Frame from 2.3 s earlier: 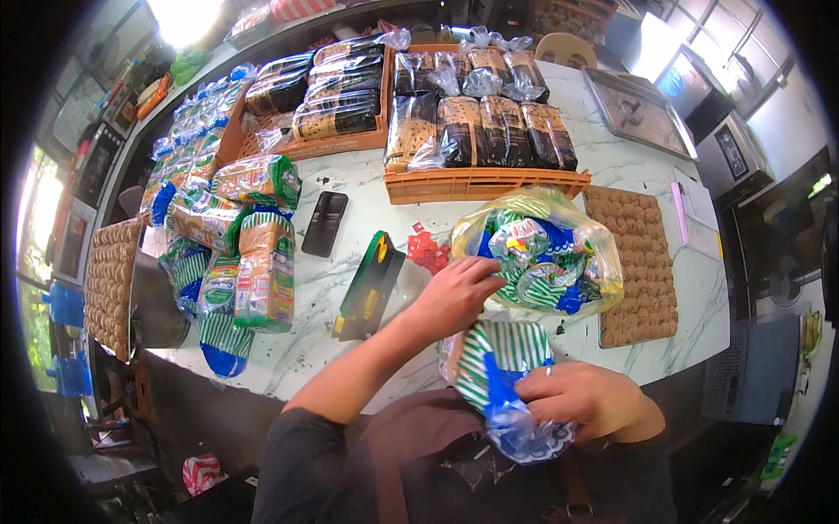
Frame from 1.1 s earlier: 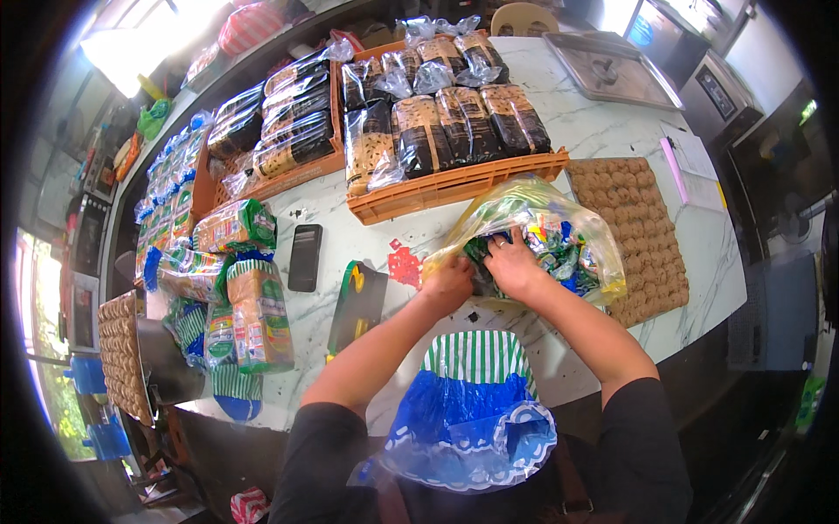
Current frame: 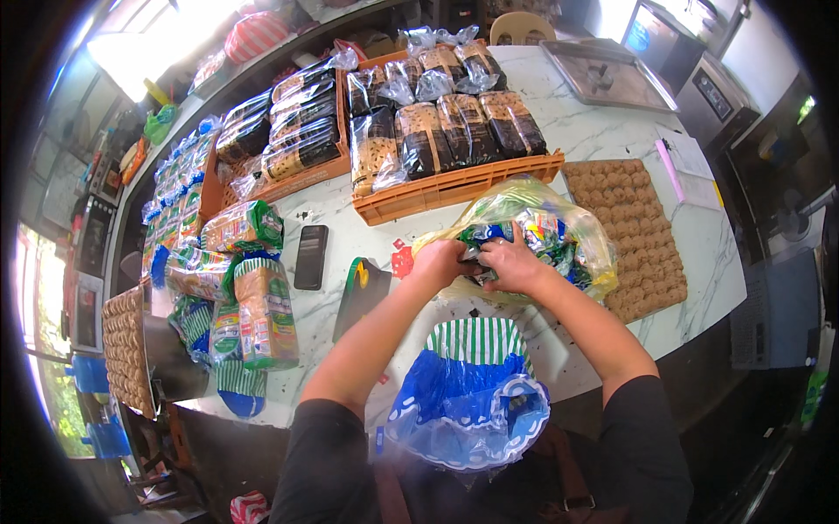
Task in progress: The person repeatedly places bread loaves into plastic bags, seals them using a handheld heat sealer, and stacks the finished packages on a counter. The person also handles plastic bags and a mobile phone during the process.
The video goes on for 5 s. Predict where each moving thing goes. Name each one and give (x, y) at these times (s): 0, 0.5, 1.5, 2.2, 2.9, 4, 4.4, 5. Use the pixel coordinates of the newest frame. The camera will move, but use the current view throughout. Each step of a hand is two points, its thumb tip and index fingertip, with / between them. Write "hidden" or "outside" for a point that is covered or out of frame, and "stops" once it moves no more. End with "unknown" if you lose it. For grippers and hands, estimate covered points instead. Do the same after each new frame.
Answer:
yellow plastic bag of wrappers: (535, 242) (377, 383) stops
clear bread bag with black print: hidden (471, 243) (280, 424) (267, 462) (273, 466) (303, 466) (297, 487) (301, 498)
left hand: (465, 261)/(457, 263) (455, 240)/(453, 237) (207, 365)/(140, 192) (214, 390)/(231, 391) (245, 418)/(247, 414) (262, 368)/(270, 376) (241, 409)/(224, 394) (242, 491)/(269, 482)
right hand: (490, 288)/(485, 263) (477, 259)/(467, 234) (103, 313)/(117, 270) (226, 410)/(251, 395) (266, 422)/(232, 424) (298, 468)/(290, 481) (310, 462)/(296, 478) (361, 491)/(364, 468)

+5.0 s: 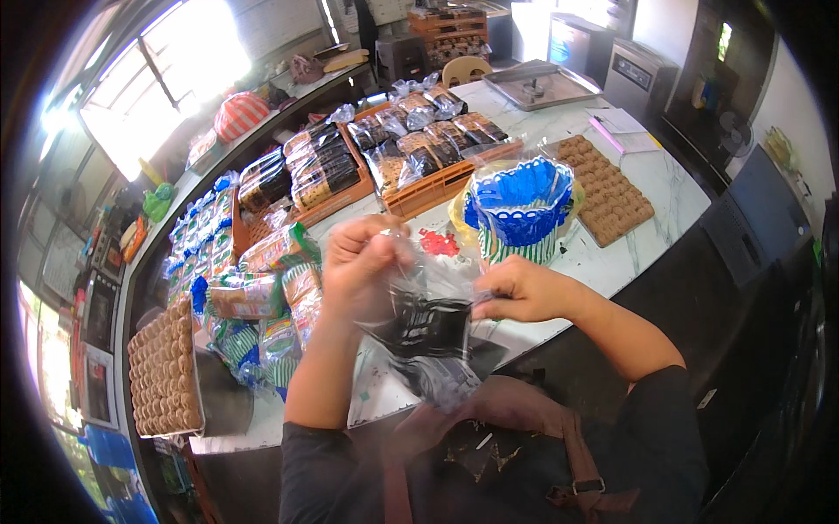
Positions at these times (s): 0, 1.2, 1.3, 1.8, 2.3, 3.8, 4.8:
clear bread bag with black print: (430, 325) (452, 304) (485, 294) (454, 319) (474, 351) (499, 284) (472, 312)
left hand: (402, 247)/(415, 263) (370, 236)/(398, 236) (410, 266)/(434, 254) (400, 244)/(443, 243) (406, 245)/(437, 252) (430, 294)/(466, 270) (420, 306)/(435, 278)
right hand: (477, 314)/(471, 296) (505, 289)/(485, 296) (561, 216)/(525, 228) (514, 275)/(486, 276) (515, 357)/(460, 295) (561, 258)/(518, 235) (525, 311)/(493, 285)

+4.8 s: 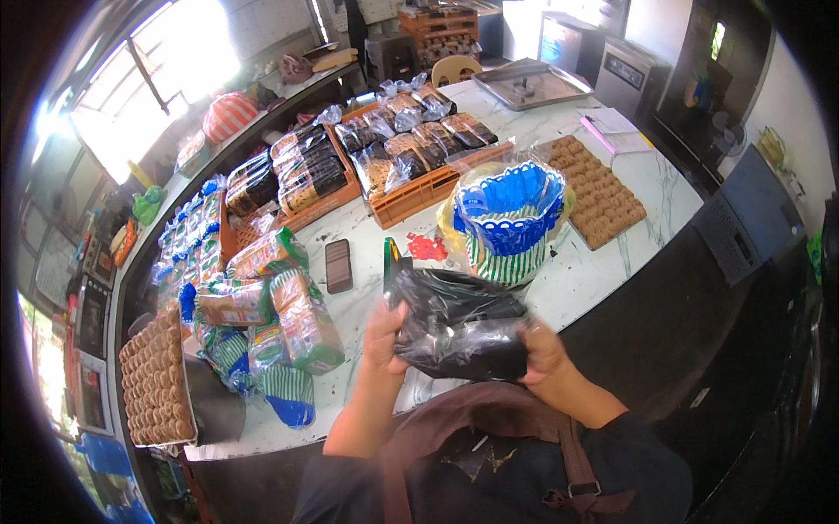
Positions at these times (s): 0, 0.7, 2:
bread loaf in blue and green striped bag: (507, 233) (507, 233) (525, 199)
clear bread bag with black print: (459, 325) (496, 372) (559, 282)
left hand: (406, 319)/(421, 289) (429, 314)/(450, 307) (514, 246)/(497, 232)
right hand: (513, 324)/(480, 296) (574, 296)/(532, 315) (553, 245)/(561, 242)

